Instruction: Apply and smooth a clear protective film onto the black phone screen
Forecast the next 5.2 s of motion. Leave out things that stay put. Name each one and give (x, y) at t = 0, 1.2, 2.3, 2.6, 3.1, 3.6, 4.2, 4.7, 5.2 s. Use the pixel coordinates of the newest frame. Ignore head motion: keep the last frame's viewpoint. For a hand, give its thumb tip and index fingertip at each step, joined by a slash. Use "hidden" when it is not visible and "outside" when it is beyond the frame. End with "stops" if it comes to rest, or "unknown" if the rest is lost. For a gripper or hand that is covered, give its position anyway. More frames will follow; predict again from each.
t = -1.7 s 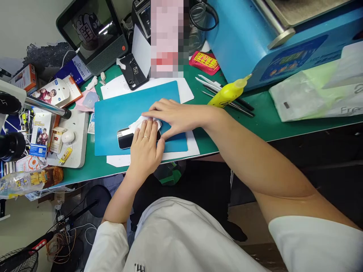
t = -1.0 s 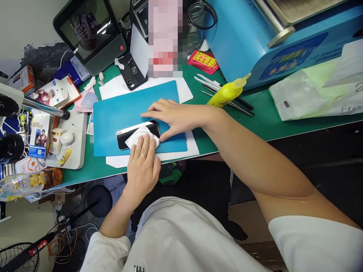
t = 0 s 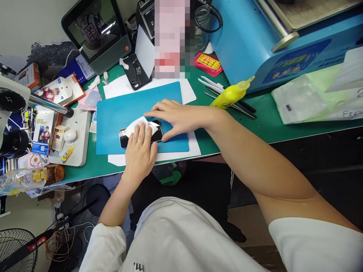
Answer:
white cleaning wipe: (140, 126) (142, 123) (124, 143) (122, 135) (122, 136) (134, 135) (142, 118) (128, 125) (122, 126)
black smartphone: (140, 134) (142, 134) (141, 133) (142, 133) (142, 133) (141, 133) (131, 137) (145, 132) (143, 133)
left hand: (154, 141)/(152, 126) (152, 139)/(151, 123) (143, 161)/(131, 142) (142, 153)/(129, 134) (146, 153)/(129, 134) (165, 156)/(145, 134) (168, 135)/(154, 118) (142, 139)/(137, 125) (139, 139)/(132, 125)
right hand: (159, 141)/(141, 117) (159, 141)/(142, 117) (158, 139)/(148, 123) (158, 139)/(148, 123) (157, 139)/(148, 122) (157, 140)/(151, 122) (159, 137)/(151, 122) (158, 139)/(147, 120) (158, 139)/(148, 122)

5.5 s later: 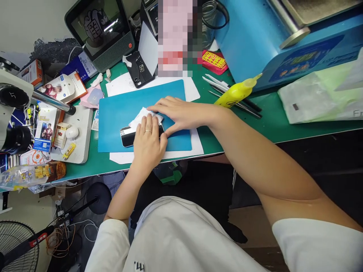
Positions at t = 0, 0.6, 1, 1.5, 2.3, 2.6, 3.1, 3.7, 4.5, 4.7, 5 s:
white cleaning wipe: (145, 116) (145, 132) (125, 137) (123, 143) (120, 128) (144, 118) (148, 125) (128, 136) (113, 129) (115, 126) (115, 126)
clear screen protector with black rim: hidden hidden hidden hidden hidden hidden hidden hidden (143, 133) (138, 135) (132, 134)
black smartphone: (132, 135) (140, 130) (144, 132) (143, 132) (144, 131) (133, 135) (131, 136) (145, 132) (143, 134) (140, 135) (134, 136)
left hand: (161, 133)/(156, 118) (168, 154)/(158, 133) (144, 155)/(134, 135) (145, 161)/(132, 141) (145, 138)/(131, 124) (169, 132)/(156, 118) (170, 143)/(162, 126) (142, 153)/(139, 138) (125, 138)/(120, 136) (134, 147)/(123, 127) (133, 149)/(126, 128)
right hand: (160, 136)/(144, 113) (159, 137)/(143, 111) (158, 137)/(143, 113) (159, 138)/(143, 113) (158, 138)/(153, 121) (159, 137)/(153, 122) (160, 137)/(150, 120) (159, 138)/(150, 121) (155, 136)/(148, 118) (138, 144)/(133, 129) (124, 147)/(126, 134)

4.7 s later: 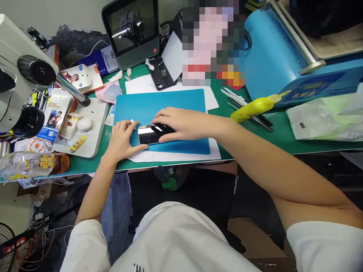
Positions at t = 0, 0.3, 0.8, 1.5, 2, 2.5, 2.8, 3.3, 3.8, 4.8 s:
clear screen protector with black rim: (155, 133) (148, 132) (145, 133) (145, 133) (146, 133) (145, 133) (145, 132) (160, 132) (161, 132) (156, 114)
black smartphone: (157, 134) (150, 134) (147, 134) (147, 134) (147, 135) (147, 134) (146, 134) (161, 134) stops
left hand: (149, 146)/(139, 124) (147, 147)/(142, 125) (148, 147)/(142, 126) (148, 147)/(142, 127) (148, 147)/(142, 126) (148, 147)/(142, 126) (149, 146)/(142, 126) (148, 145)/(141, 126) (144, 139)/(141, 127) (134, 125)/(137, 125)
right hand: (158, 142)/(150, 126) (140, 144)/(141, 132) (135, 145)/(140, 131) (134, 146)/(141, 130) (134, 147)/(140, 130) (136, 147)/(141, 129) (136, 146)/(139, 129) (175, 144)/(163, 121) (179, 136)/(168, 124) (176, 110)/(169, 108)

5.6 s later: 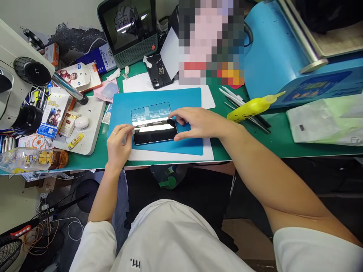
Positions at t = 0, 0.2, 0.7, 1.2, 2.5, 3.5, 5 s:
white cleaning wipe: (124, 139) (127, 137) (133, 133) (129, 134) (133, 133) (139, 134) (136, 136)
left hand: (129, 131)/(135, 130) (134, 135)/(140, 132) (145, 146)/(143, 133) (143, 146)/(140, 132) (142, 145)/(144, 130) (151, 149)/(151, 129) (149, 155)/(145, 134)
right hand: (170, 141)/(167, 122) (170, 140)/(166, 121) (169, 140)/(165, 121) (168, 139)/(164, 121) (172, 144)/(165, 123) (171, 138)/(166, 123) (176, 125)/(165, 124)

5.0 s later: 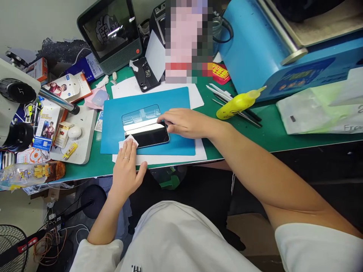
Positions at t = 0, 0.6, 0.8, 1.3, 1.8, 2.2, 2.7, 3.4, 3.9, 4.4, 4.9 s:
white cleaning wipe: (128, 142) (126, 138) (127, 136) (136, 133) (147, 131) (149, 129) (153, 127) (154, 132) (149, 133) (134, 134) (155, 136)
black smartphone: (147, 136) (147, 136) (147, 136) (153, 135) (138, 139) (138, 137) (137, 137) (138, 137) (136, 137) (149, 135) (142, 136)
left hand: (144, 160)/(137, 139) (146, 154)/(137, 134) (148, 151)/(138, 132) (158, 148)/(149, 128) (170, 151)/(158, 129) (172, 148)/(162, 128) (175, 144)/(167, 125) (172, 150)/(167, 131) (165, 150)/(160, 132) (149, 148)/(145, 130) (169, 153)/(168, 135)
right hand: (164, 129)/(157, 127) (163, 128)/(156, 127) (162, 128)/(156, 128) (162, 128)/(156, 127) (165, 127)/(157, 126) (166, 126)/(157, 126) (161, 125)/(155, 118) (163, 123)/(155, 119) (162, 125)/(154, 121) (161, 122)/(154, 123) (161, 120)/(158, 128)

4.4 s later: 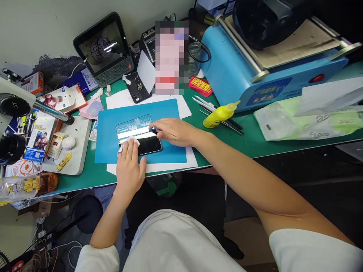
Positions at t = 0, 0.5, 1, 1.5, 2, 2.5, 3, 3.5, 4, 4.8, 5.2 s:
white cleaning wipe: (128, 144) (149, 146) (148, 149) (147, 147) (137, 147) (121, 158) (118, 151) (120, 145) (119, 145) (136, 140) (146, 137)
black smartphone: (142, 144) (136, 145) (138, 145) (137, 145) (140, 143) (139, 145) (141, 145) (141, 146) (140, 145) (129, 149) (130, 148)
left hand: (143, 157)/(139, 140) (163, 161)/(161, 144) (162, 165)/(162, 147) (160, 164)/(160, 147) (148, 165)/(150, 147) (135, 169)/(131, 153) (130, 166)/(126, 151) (126, 158)/(125, 145) (126, 158)/(126, 143) (152, 151)/(148, 135) (162, 151)/(159, 134)
right hand: (153, 132)/(148, 133) (153, 130)/(151, 137) (152, 130)/(152, 137) (152, 130)/(152, 138) (151, 131)/(152, 138) (152, 131)/(152, 138) (151, 132)/(151, 138) (152, 144)/(152, 137) (157, 154)/(151, 136) (154, 152)/(152, 137) (158, 148)/(150, 133)

